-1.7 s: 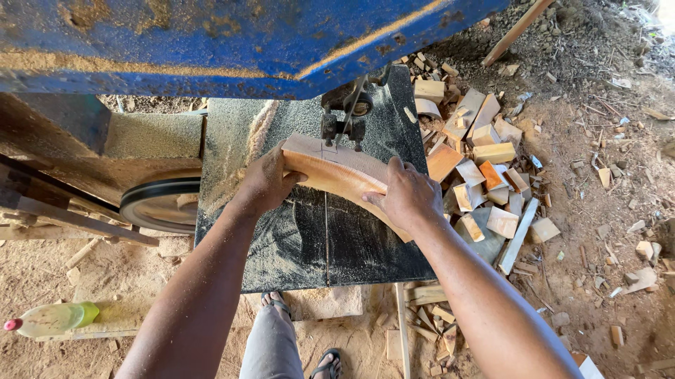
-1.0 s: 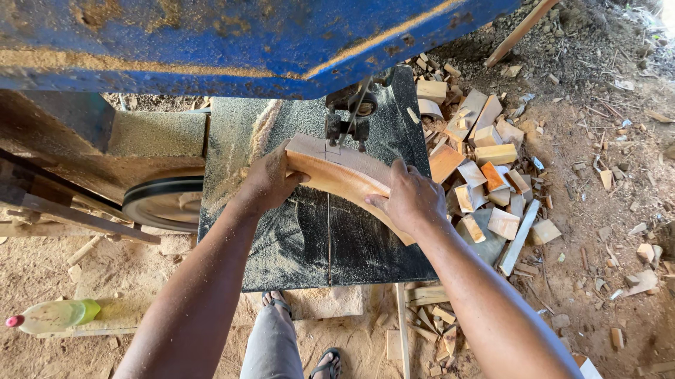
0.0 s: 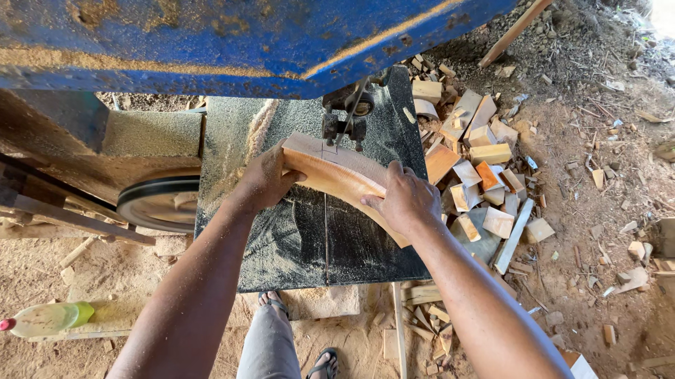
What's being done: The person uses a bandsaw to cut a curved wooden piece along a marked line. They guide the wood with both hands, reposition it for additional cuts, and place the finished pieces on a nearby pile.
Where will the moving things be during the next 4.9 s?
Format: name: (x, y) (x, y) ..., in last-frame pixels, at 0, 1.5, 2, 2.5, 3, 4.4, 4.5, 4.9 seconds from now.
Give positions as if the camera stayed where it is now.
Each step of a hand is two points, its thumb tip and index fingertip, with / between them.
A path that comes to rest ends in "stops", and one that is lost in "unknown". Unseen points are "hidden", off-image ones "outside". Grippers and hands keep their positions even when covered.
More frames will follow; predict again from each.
right hand: (359, 203)/(392, 185) (358, 202)/(391, 182) (359, 202)/(392, 183) (360, 204)/(394, 182) (360, 210)/(394, 186) (375, 203)/(406, 179) (373, 201)/(405, 178) (372, 198)/(406, 176)

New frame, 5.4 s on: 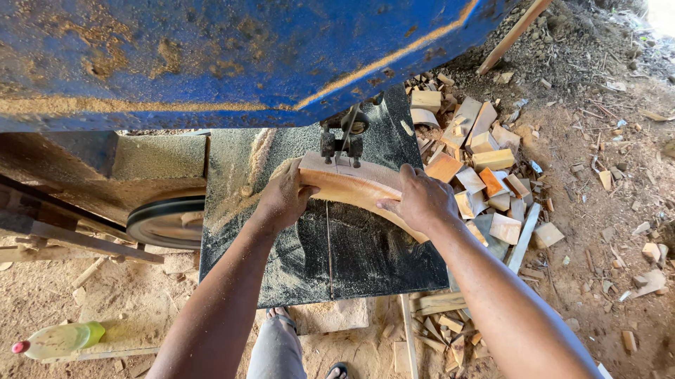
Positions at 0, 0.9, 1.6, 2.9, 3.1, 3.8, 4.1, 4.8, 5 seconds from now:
curved wooden piece: (366, 183) (366, 182) (366, 181) outside outside outside (406, 373) (349, 332) (335, 301)
small wooden offcut block: hidden (315, 169) (316, 168) outside (583, 372) (498, 221) stops
left hand: (316, 188)/(305, 158) (316, 186)/(305, 158) (318, 183)/(301, 154) outside outside/(515, 334) outside outside/(369, 335) outside/(355, 315) (366, 353)/(335, 271)

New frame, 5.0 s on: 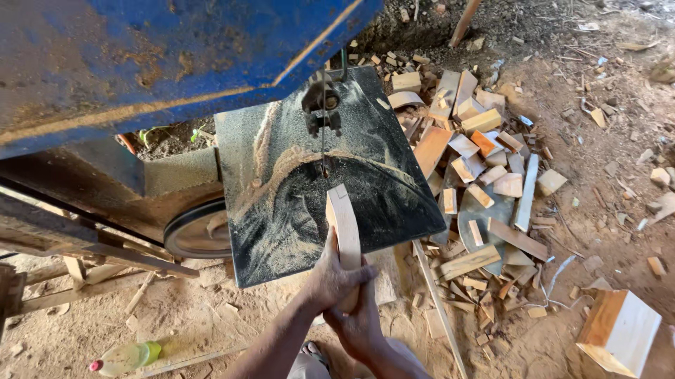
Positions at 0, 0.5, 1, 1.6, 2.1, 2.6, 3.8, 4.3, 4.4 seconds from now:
curved wooden piece: (346, 240) (339, 209) (340, 200) (336, 193) (333, 192) (334, 189) stops
left hand: (376, 269)/(343, 219) (359, 245)/(321, 195) (360, 227)/(323, 183) (352, 224)/(316, 180) (349, 221)/(314, 178) (349, 219)/(313, 177) (350, 215)/(313, 177) stops
right hand: (324, 303)/(354, 259) (313, 276)/(349, 224) (315, 262)/(354, 212) (308, 250)/(340, 206) (305, 247)/(337, 201) (305, 245)/(332, 201) (305, 242)/(330, 203) (304, 242)/(328, 210) (303, 243)/(328, 210)

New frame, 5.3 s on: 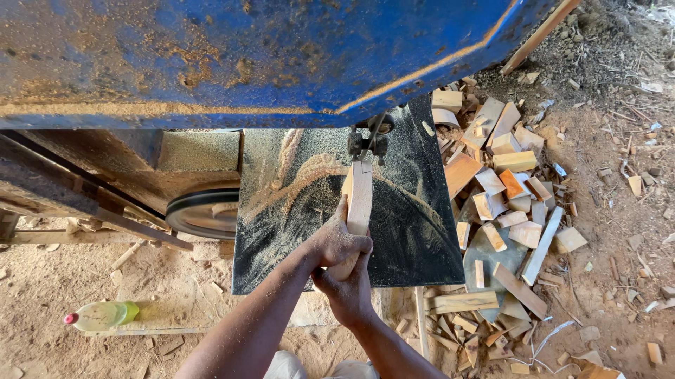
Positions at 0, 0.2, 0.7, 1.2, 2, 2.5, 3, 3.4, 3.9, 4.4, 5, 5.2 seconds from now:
right hand: (314, 271)/(345, 237) (312, 269)/(345, 236) (312, 265)/(344, 235) (309, 263)/(342, 235) (310, 261)/(345, 232) (312, 261)/(345, 232) (314, 260)/(346, 232) (315, 260)/(345, 231) stops

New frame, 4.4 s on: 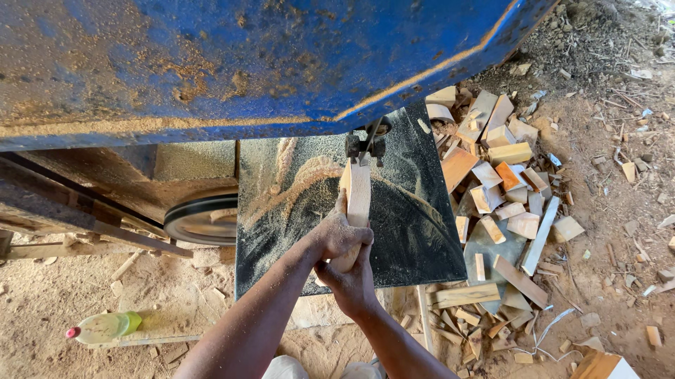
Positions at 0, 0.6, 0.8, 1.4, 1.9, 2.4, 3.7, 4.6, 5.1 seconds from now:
curved wooden piece: (358, 208) (356, 209) (355, 207) (356, 207) (356, 213) (356, 239) (290, 366) outside outside
left hand: (368, 238)/(335, 187) (367, 237)/(333, 186) (367, 238)/(333, 187) (368, 236)/(331, 186) (366, 245)/(332, 190) (361, 275)/(339, 215) (255, 367)/(279, 336) (253, 373)/(289, 343) outside/(293, 355)
right hand: (317, 264)/(349, 229) (318, 264)/(346, 229) (319, 264)/(347, 228) (320, 263)/(349, 227) (317, 270)/(346, 233) (305, 302)/(340, 262) outside outside outside

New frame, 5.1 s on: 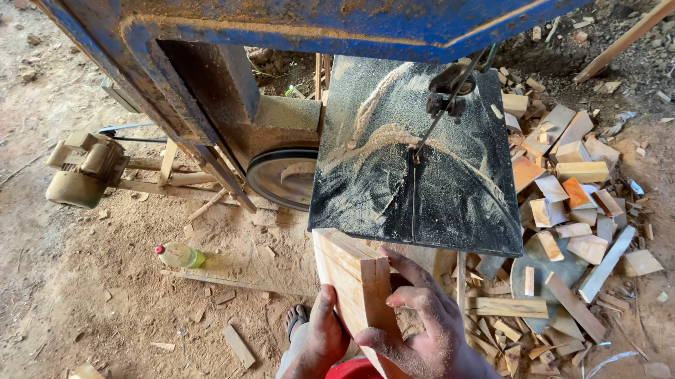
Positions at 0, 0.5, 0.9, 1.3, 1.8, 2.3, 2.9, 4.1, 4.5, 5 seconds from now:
curved wooden piece: (356, 300) (373, 261) (414, 248) (469, 221) (454, 227) (450, 240) (407, 341) (469, 236) (462, 186) (462, 162)
left hand: (322, 289)/(359, 274) (336, 264)/(351, 255) (438, 271)/(423, 255) (412, 231)/(395, 188) (412, 208)/(416, 207) (402, 221)/(412, 222) (367, 328)/(362, 315) (412, 242)/(412, 217) (417, 194)/(414, 173) (422, 163)/(423, 141)
right hand: (359, 338)/(394, 299) (393, 311)/(422, 267) (434, 291)/(446, 256) (493, 251)/(501, 216) (472, 248)/(479, 224) (470, 265)/(473, 239) (440, 362)/(439, 329) (490, 259)/(499, 232) (469, 206)/(505, 174) (468, 184)/(504, 157)

